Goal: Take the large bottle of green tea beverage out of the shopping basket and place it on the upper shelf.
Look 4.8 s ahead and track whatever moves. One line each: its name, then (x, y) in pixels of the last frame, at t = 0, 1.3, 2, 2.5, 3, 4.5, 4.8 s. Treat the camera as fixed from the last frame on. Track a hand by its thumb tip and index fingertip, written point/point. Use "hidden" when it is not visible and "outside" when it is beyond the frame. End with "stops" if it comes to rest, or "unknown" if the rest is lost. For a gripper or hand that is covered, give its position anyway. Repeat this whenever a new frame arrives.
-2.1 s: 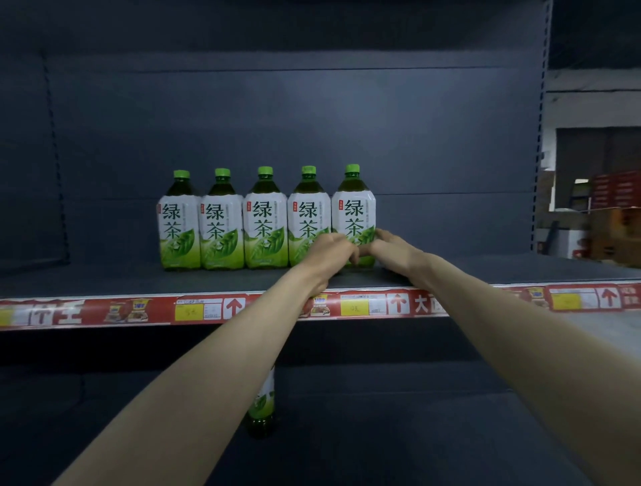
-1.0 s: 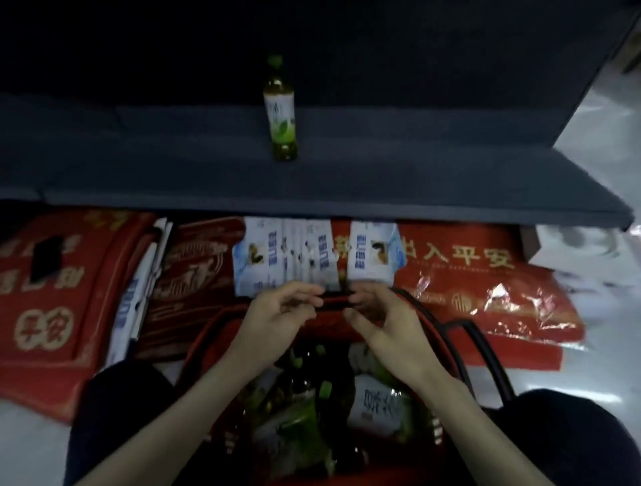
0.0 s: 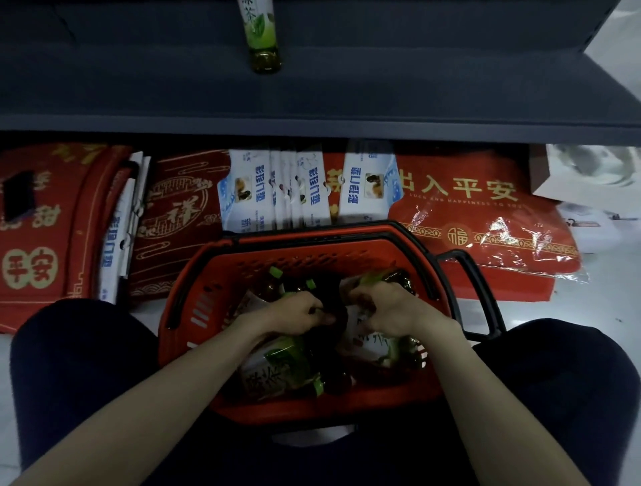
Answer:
large green tea bottle: (368, 338) (329, 297) outside hidden outside outside outside
left hand: (333, 318)/(321, 328) (331, 299)/(326, 262) outside unknown
right hand: (363, 324)/(350, 291) (331, 311)/(333, 281) outside unknown

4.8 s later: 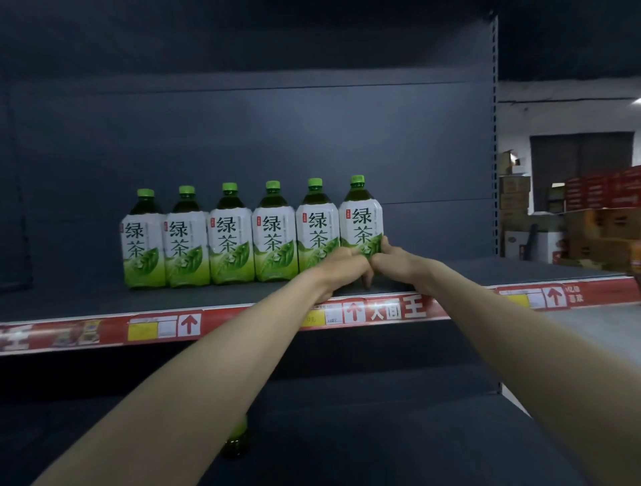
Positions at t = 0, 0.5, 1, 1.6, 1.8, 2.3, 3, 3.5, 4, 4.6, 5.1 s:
large green tea bottle: hidden hidden hidden hidden hidden outside outside outside outside (386, 435) (415, 239)
left hand: (369, 285)/(376, 274) (343, 259)/(355, 242) (302, 481)/(324, 465) outside outside unknown
right hand: (365, 269)/(372, 247) (368, 246)/(370, 242) (348, 464)/(336, 458) outside outside outside outside outside outside (408, 485)/(397, 437) (446, 246)/(434, 222)

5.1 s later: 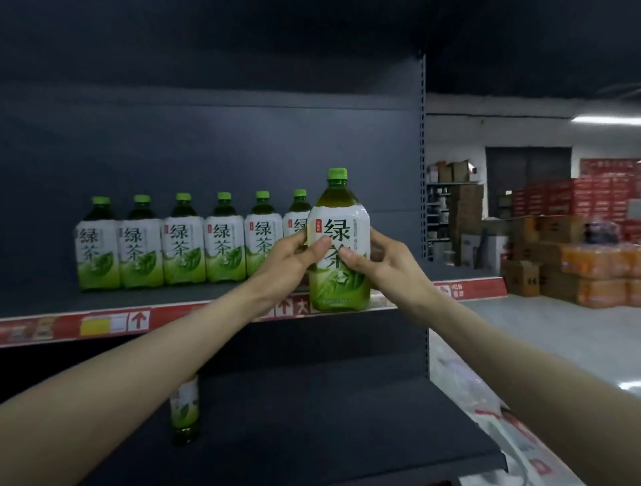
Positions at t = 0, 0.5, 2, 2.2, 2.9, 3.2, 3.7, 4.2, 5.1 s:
large green tea bottle: (339, 246) (352, 235) (341, 231) stops
left hand: (327, 239)/(336, 233) (345, 229)/(349, 224) (350, 272)/(349, 259) (350, 270)/(347, 250) (339, 261)/(343, 246) (335, 265)/(342, 253) outside outside outside
right hand: (343, 254)/(340, 234) (355, 240)/(354, 222) (345, 274)/(363, 261) (341, 274)/(361, 259) (343, 267)/(352, 257) (351, 274)/(344, 270) outside outside outside

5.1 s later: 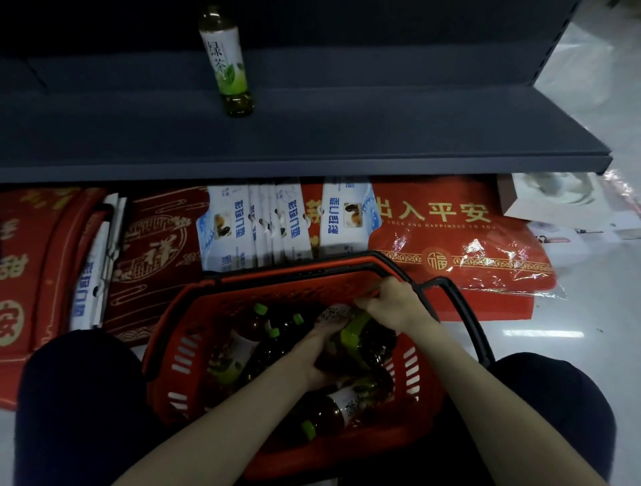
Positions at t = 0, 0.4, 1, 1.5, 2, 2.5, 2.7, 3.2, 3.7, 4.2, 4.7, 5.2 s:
large green tea bottle: (356, 339) (346, 333) (336, 296) (412, 125) hidden outside outside outside outside outside outside outside
left hand: (352, 323)/(363, 335) (349, 352)/(341, 345) (334, 305)/(330, 282) (394, 155)/(394, 116) unknown
right hand: (354, 297)/(360, 298) (339, 303)/(355, 300) (333, 309)/(332, 285) (408, 160)/(412, 112) unknown

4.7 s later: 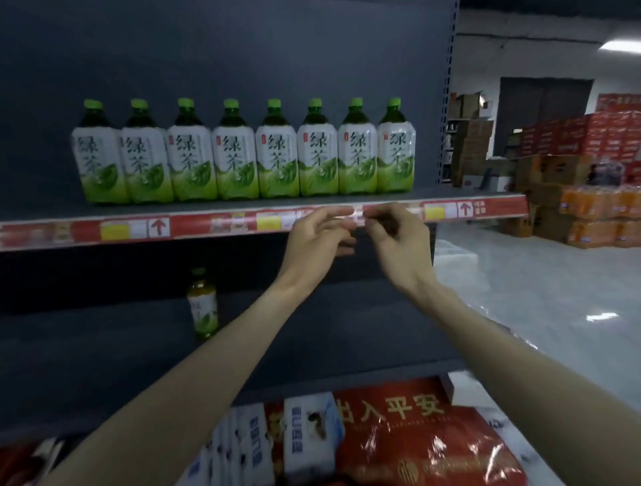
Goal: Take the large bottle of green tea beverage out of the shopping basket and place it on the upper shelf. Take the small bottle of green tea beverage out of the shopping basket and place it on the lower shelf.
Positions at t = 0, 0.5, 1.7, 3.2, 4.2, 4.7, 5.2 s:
small green tea bottle: hidden outside outside (193, 395) (223, 334) (228, 313) (229, 306)
small green tea bottle: hidden outside outside (252, 384) (265, 329) (267, 310) (266, 301)
left hand: (342, 236)/(352, 219) outside outside (238, 365)/(215, 352) (236, 383)/(215, 366) (236, 349)/(219, 342) (235, 340)/(228, 341)
right hand: (372, 225)/(366, 219) outside outside (245, 369)/(247, 348) (254, 371)/(271, 352) (256, 346)/(271, 332) (255, 335)/(265, 329)

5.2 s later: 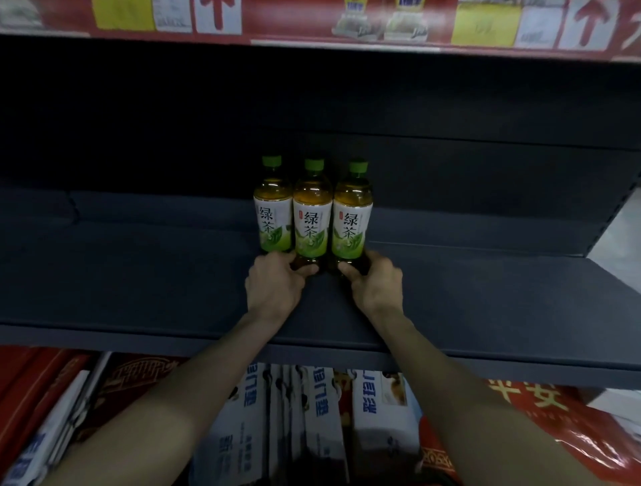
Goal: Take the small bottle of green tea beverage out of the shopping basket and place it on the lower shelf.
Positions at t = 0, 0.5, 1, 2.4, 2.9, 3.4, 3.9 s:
small green tea bottle: (312, 215) (312, 217) (312, 251) stops
small green tea bottle: (352, 217) (351, 219) (343, 235) stops
left hand: (315, 264)/(304, 263) (314, 264)/(305, 267) (314, 349)/(320, 328) outside outside outside outside/(325, 476)
right hand: (343, 262)/(354, 256) (341, 266)/(354, 252) (351, 349)/(352, 333) outside outside outside outside/(388, 485)

